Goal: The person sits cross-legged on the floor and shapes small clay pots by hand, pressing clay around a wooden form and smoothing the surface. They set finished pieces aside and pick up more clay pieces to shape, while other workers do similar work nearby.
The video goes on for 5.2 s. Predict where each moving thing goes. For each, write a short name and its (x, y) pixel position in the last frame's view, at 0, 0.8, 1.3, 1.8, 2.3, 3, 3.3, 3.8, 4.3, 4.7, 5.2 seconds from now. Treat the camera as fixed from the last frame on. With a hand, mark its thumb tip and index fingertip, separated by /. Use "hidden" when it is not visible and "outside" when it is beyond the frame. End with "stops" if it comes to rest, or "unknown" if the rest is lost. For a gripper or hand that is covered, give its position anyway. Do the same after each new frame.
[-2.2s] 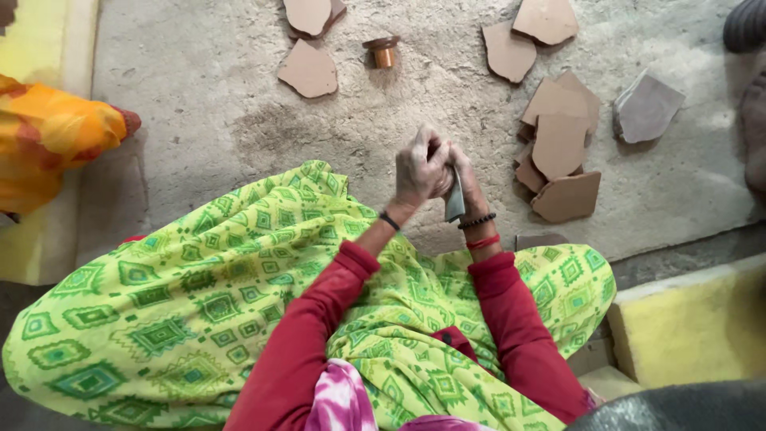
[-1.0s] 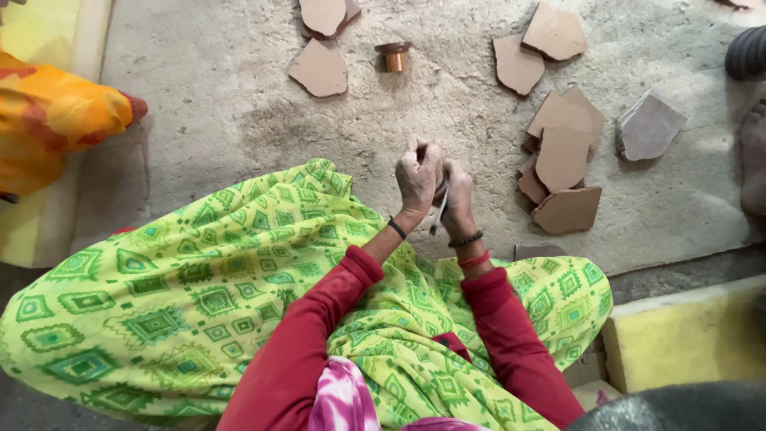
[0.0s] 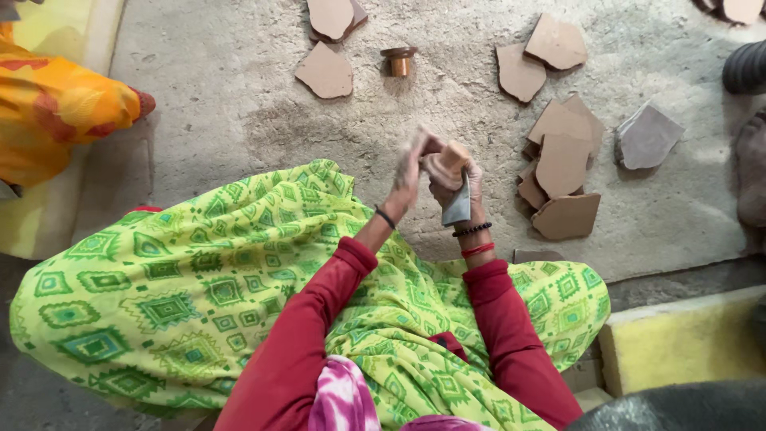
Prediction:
small brown flanged clay pot: (448, 163) (453, 153) (450, 166) (447, 179) (444, 194) hidden hidden hidden hidden hidden hidden
gray sandpaper piece: (457, 204) (463, 177) (433, 171) (441, 201) (448, 229) (436, 211) (431, 205) (440, 217) (431, 212) (453, 223) (428, 209)
left hand: (428, 137)/(430, 138) (449, 140)/(448, 134) (441, 132)/(454, 135) (449, 155)/(443, 151) (456, 205)/(458, 180) (441, 157)/(434, 161) (441, 164)/(430, 161) (441, 190)/(449, 176) (438, 168)/(436, 162) (439, 200)/(455, 186) (436, 161)/(438, 158)
right hand: (462, 154)/(441, 151) (479, 144)/(486, 138) (430, 172)/(449, 140) (423, 176)/(441, 168) (430, 215)/(428, 188) (423, 174)/(435, 177) (420, 176)/(431, 174) (418, 190)/(416, 185) (416, 186)/(423, 178) (420, 205)/(417, 189) (414, 183)/(424, 170)

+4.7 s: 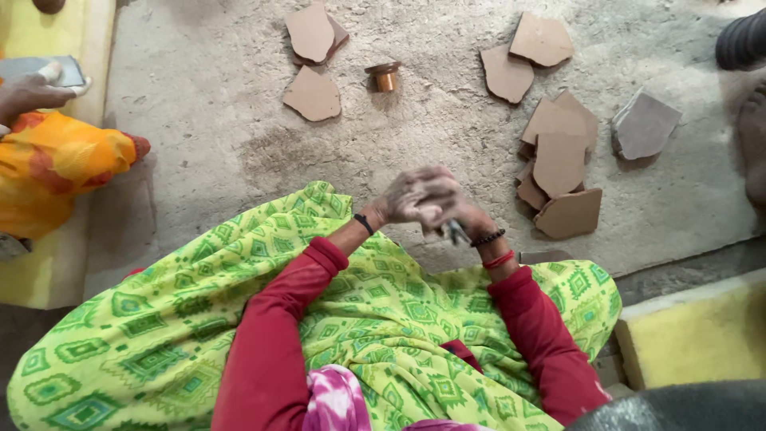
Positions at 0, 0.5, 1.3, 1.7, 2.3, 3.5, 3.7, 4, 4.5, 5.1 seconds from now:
small brown flanged clay pot: hidden hidden (440, 170) (436, 182) (437, 184) (420, 133) (436, 92) (438, 64) (429, 70) (429, 70)
small brown flanged clay pot: (384, 77) (384, 77) (384, 77) (384, 77) (384, 77) (384, 77) (384, 77) (384, 77) (385, 77) (420, 158)
gray sandpaper piece: (456, 229) (430, 215) (451, 201) hidden hidden (465, 177) (468, 166) (464, 167) (464, 167) (467, 186)
left hand: (439, 209)/(454, 192) (432, 169)/(434, 165) (431, 148)/(437, 152) (437, 168)/(442, 172) (434, 169)/(441, 168) (407, 113)/(413, 107) (424, 65)/(424, 59) (418, 60)/(421, 40) (399, 72)/(364, 54) (408, 151)/(410, 152)
right hand: (421, 214)/(416, 198) (414, 191)/(422, 177) (457, 162)/(458, 131) (442, 156)/(454, 120) (441, 156)/(464, 119) (466, 164)/(478, 144) (463, 164)/(477, 147) (462, 165)/(475, 147) (459, 163)/(478, 143) (473, 142)/(479, 141)

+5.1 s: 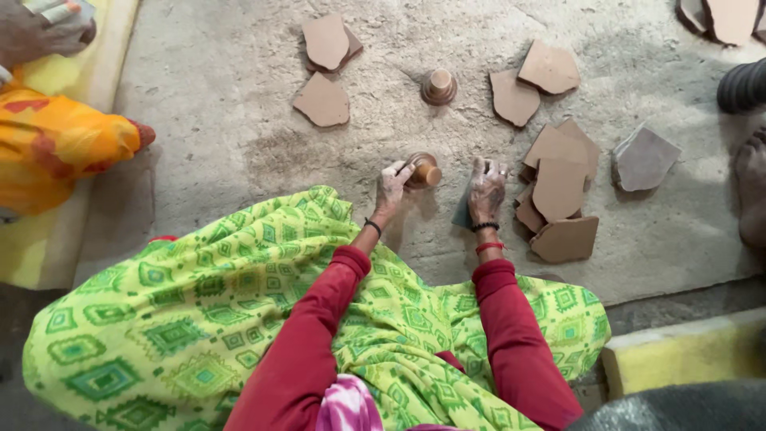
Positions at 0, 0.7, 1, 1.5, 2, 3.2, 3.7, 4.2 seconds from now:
small brown flanged clay pot: (423, 171) (423, 182) (422, 176) (422, 183) (423, 187) (422, 180) (421, 182) hidden
gray sandpaper piece: (467, 204) (456, 187) (442, 178) (443, 191) (445, 192) (444, 195) (437, 186) (439, 193)
left hand: (411, 164)/(413, 165) (420, 149)/(424, 150) (418, 158)/(421, 152) (416, 168)/(411, 152) (413, 171)/(412, 167) (425, 167)/(422, 165) (416, 153)/(410, 155) (416, 165)/(417, 172)
right hand: (476, 160)/(482, 160) (446, 183)/(476, 172) (431, 174)/(452, 167) (435, 183)/(461, 178) (438, 178)/(456, 178) (438, 187)/(454, 183) (432, 179)/(444, 172) (431, 189)/(441, 184)

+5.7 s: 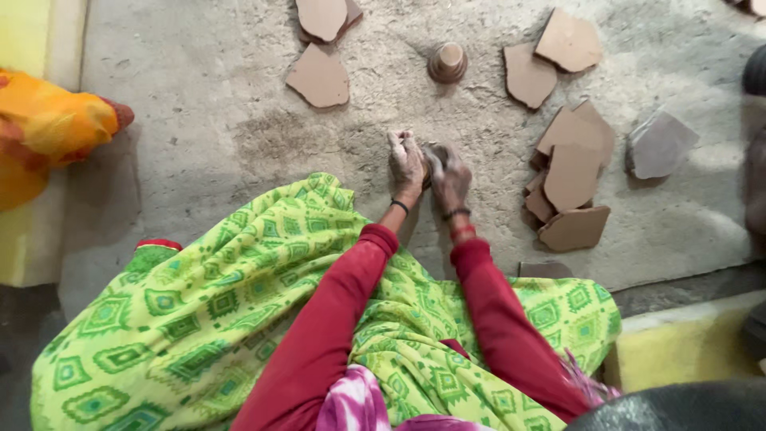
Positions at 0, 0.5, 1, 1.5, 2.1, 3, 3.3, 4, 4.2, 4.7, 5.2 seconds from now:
gray sandpaper piece: (437, 157) (430, 144) (433, 143) (428, 143) (433, 146) (439, 181) (431, 143) (436, 162) (435, 170) (437, 177) (436, 176)
right hand: (431, 154)/(440, 144) (420, 145)/(431, 130) (427, 144)/(436, 131) (420, 141)/(431, 127) (427, 145)/(436, 135) (433, 174)/(449, 167) (423, 139)/(436, 130) (423, 153)/(435, 145) (425, 162)/(440, 162) stops

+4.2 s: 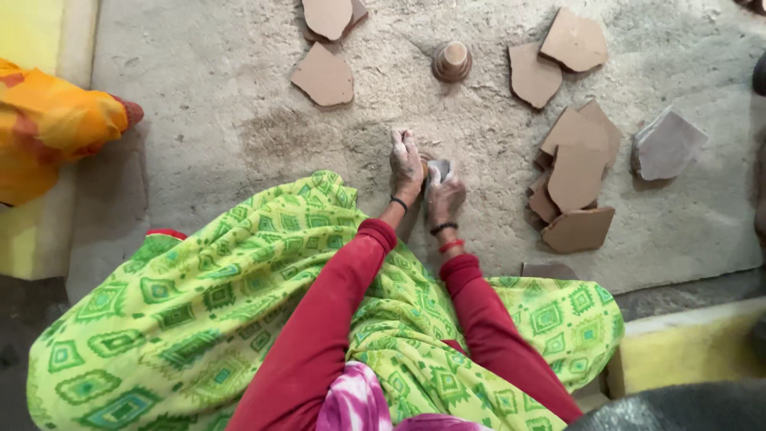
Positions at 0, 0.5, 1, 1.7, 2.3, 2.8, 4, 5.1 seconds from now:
gray sandpaper piece: (439, 170) (441, 178) (440, 177) (439, 179) (438, 167) (467, 188) (440, 190) (431, 147)
left hand: (406, 125)/(407, 126) (415, 138)/(417, 143) (405, 137)/(403, 139) (417, 140)/(418, 144) (411, 135)/(410, 133) (409, 131)/(408, 128) (407, 132)/(406, 129) (414, 140)/(412, 141)
right hand: (429, 162)/(443, 162) (431, 168)/(444, 166) (429, 165)/(441, 163) (431, 170)/(444, 164) (427, 161)/(440, 157) (456, 178)/(469, 178) (432, 186)/(446, 181) (419, 154)/(424, 148)

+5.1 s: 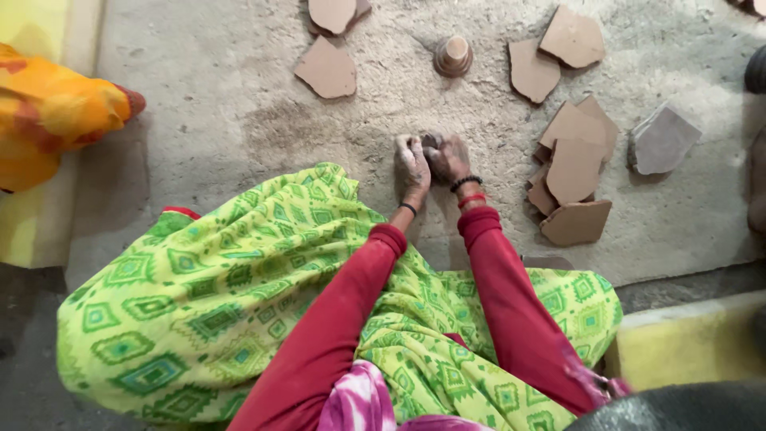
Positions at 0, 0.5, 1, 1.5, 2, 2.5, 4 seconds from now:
small brown flanged clay pot: hidden (424, 163) (421, 165) (418, 167) (416, 170) hidden (449, 158)
gray sandpaper piece: (431, 144) (439, 180) (432, 149) (424, 146) (424, 151) (427, 164) (462, 180)
left hand: (414, 136)/(413, 138) (418, 122)/(421, 127) (403, 126)/(404, 126) (402, 129)/(407, 134) (401, 133)/(405, 137) (400, 135)/(403, 137) (463, 150)/(451, 151)
right hand: (419, 150)/(424, 145) (432, 172)/(439, 178) (421, 147)/(433, 146) (414, 153)/(417, 147) (414, 150)/(424, 150) (415, 157)/(426, 154) (468, 140)/(456, 146)

